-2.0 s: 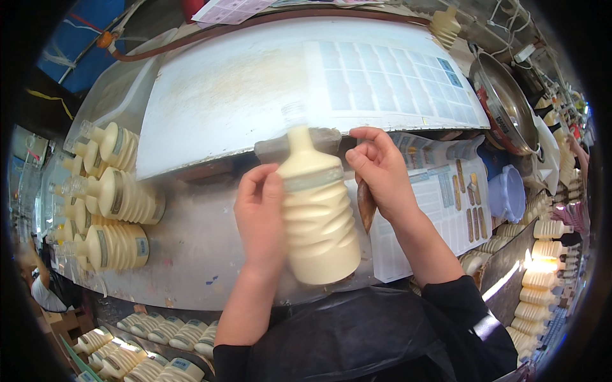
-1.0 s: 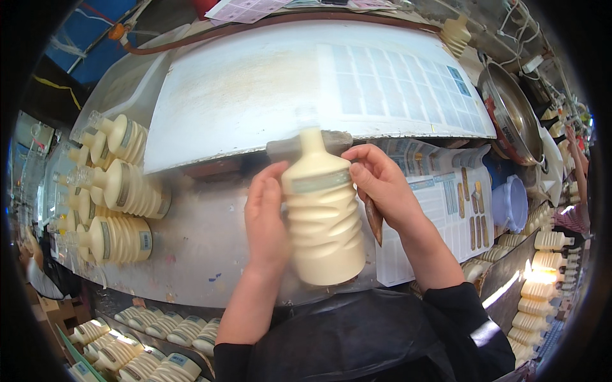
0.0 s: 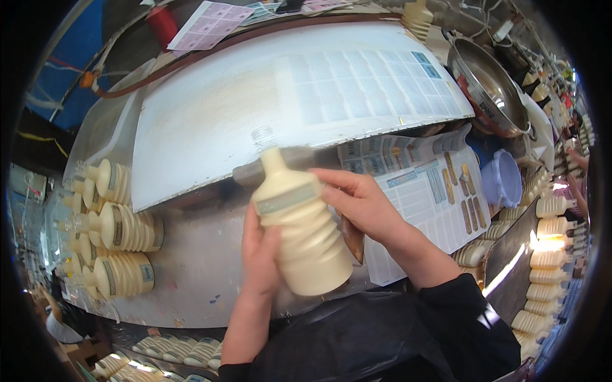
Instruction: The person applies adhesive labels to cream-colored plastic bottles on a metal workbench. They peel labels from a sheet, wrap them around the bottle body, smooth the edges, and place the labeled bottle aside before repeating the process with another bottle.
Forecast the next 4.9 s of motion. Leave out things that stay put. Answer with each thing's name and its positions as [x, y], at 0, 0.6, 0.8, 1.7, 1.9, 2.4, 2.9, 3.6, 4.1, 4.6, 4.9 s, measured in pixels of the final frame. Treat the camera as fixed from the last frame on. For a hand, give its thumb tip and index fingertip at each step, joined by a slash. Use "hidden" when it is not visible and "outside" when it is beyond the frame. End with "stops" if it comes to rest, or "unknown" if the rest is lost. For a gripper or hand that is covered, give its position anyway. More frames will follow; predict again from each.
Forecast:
flat brown scraper: [354, 241] [353, 238] [352, 231] [350, 229] [358, 232] [363, 224] [366, 234] [343, 234] [344, 234] [352, 249] [350, 243]
left hand: [278, 223]/[267, 189] [274, 222]/[260, 192] [248, 209]/[247, 187] [250, 204]/[254, 186] [288, 228]/[272, 197] [308, 225]/[279, 194] [297, 228]/[271, 194] [248, 203]/[252, 187] [251, 203]/[253, 187] [286, 232]/[254, 193] [287, 228]/[252, 193]
right hand: [321, 189]/[306, 172] [317, 186]/[305, 171] [310, 182]/[302, 171] [313, 182]/[306, 170] [324, 186]/[312, 174] [329, 179]/[317, 173] [336, 192]/[319, 178] [304, 188]/[308, 176] [305, 187]/[308, 175] [327, 195]/[307, 182] [318, 190]/[309, 177]

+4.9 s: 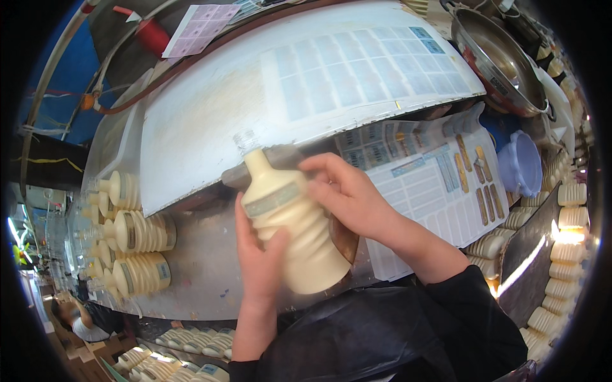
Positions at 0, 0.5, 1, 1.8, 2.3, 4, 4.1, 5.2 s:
flat brown scraper: [345, 241] [341, 229] [344, 223] [341, 224] [246, 163] [302, 145] [306, 144] [293, 146]
left hand: [280, 227]/[247, 192] [249, 203]/[252, 190] [247, 197]/[252, 186] [253, 198]/[255, 184] [242, 198]/[253, 184] [264, 195]/[262, 184] [261, 196]/[260, 184] [312, 241]/[251, 206]
right hand: [308, 187]/[301, 173] [299, 181]/[303, 170] [301, 177]/[305, 168] [300, 177]/[303, 169] [261, 165]/[262, 136] [309, 147]/[303, 117] [312, 147]/[305, 116] [300, 149]/[294, 119]

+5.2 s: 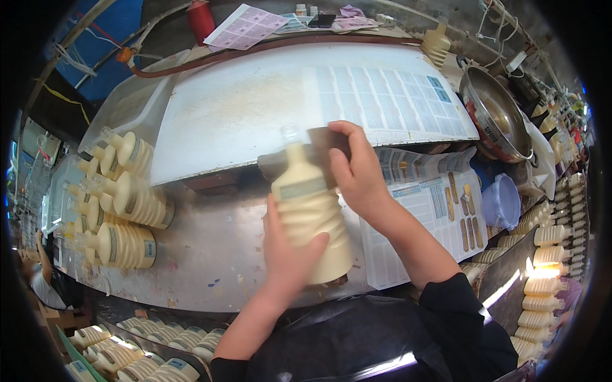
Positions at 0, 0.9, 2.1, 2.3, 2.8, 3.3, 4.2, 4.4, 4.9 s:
flat brown scraper: [327, 148] [324, 144] [434, 124] [434, 123] [436, 154] [416, 194] [354, 283] stops
blue rectangular label: [442, 95] [442, 95] [442, 95] [438, 93] [430, 127] [333, 260] [317, 256] stops
left hand: [323, 236]/[271, 195] [323, 233]/[278, 184] [317, 236]/[264, 188] [315, 238]/[260, 193] [303, 239]/[265, 203] [305, 266]/[281, 235] [307, 256]/[283, 230] stops
right hand: [334, 152]/[332, 127] [335, 154]/[333, 130] [437, 102]/[431, 105] [440, 101]/[439, 101] [438, 146]/[438, 137] [355, 266]/[356, 262] [328, 256]/[350, 224] [331, 254]/[347, 225] [329, 255]/[346, 226]

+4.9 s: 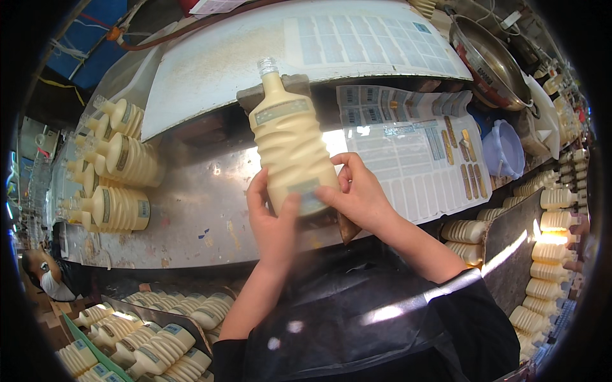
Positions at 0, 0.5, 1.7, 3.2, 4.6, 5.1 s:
flat brown scraper: [347, 227] [347, 227] hidden [337, 177] [330, 211] [443, 233]
left hand: [295, 193]/[266, 168] [297, 200]/[265, 169] [274, 196]/[261, 171] [292, 196]/[262, 171] [296, 201]/[271, 172] [286, 206]/[272, 174]
right hand: [316, 191]/[335, 164] [316, 191]/[333, 163] [312, 226]/[303, 216] [332, 180]/[343, 165] [353, 196]/[344, 195] [456, 207]/[460, 198]

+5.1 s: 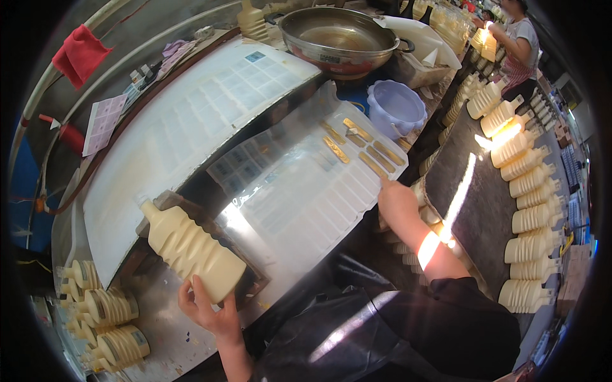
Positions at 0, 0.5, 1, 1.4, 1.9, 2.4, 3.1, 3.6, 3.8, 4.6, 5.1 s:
flat brown scraper: [382, 222] [390, 204] [378, 206] [365, 207] [208, 235] [222, 239] [224, 239] [224, 239] [223, 239] [228, 238] [227, 234]
gold strip label: [373, 166] [369, 176] [378, 187] [338, 186] [170, 231] [177, 231] stops
left hand: [224, 289]/[195, 275] [226, 287]/[196, 274] [232, 285]/[199, 273] [237, 284]/[198, 272] [151, 247]/[153, 234] [159, 242]/[162, 235] [160, 240]/[158, 232] [168, 236]/[160, 231] stops
right hand: [380, 192]/[380, 181] [383, 179]/[374, 166] [389, 176]/[392, 190] [338, 183]/[341, 184] [171, 210]/[174, 216] [186, 216]/[194, 217] [183, 217]/[184, 209] [183, 222]/[184, 212] [182, 223]/[184, 211] [186, 219]/[184, 213] [184, 213]/[183, 210]

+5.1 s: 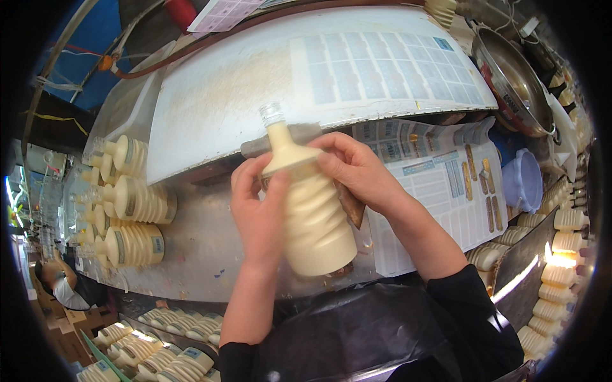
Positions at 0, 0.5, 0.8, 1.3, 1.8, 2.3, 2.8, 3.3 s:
flat brown scraper: [352, 206] [351, 205] [352, 201] [346, 206] [311, 163] [332, 183] [351, 209] [354, 208]
left hand: [281, 174]/[271, 160] [285, 171]/[273, 157] [283, 172]/[272, 158] [282, 172]/[271, 158] [280, 172]/[274, 159] [257, 176]/[268, 159] [267, 172]/[271, 160] [259, 174]/[272, 162]
right hand: [316, 157]/[310, 150] [315, 156]/[310, 150] [319, 153]/[310, 149] [315, 157]/[309, 151] [328, 145]/[324, 127] [340, 180]/[336, 167] [312, 163]/[316, 153] [318, 161]/[319, 153]

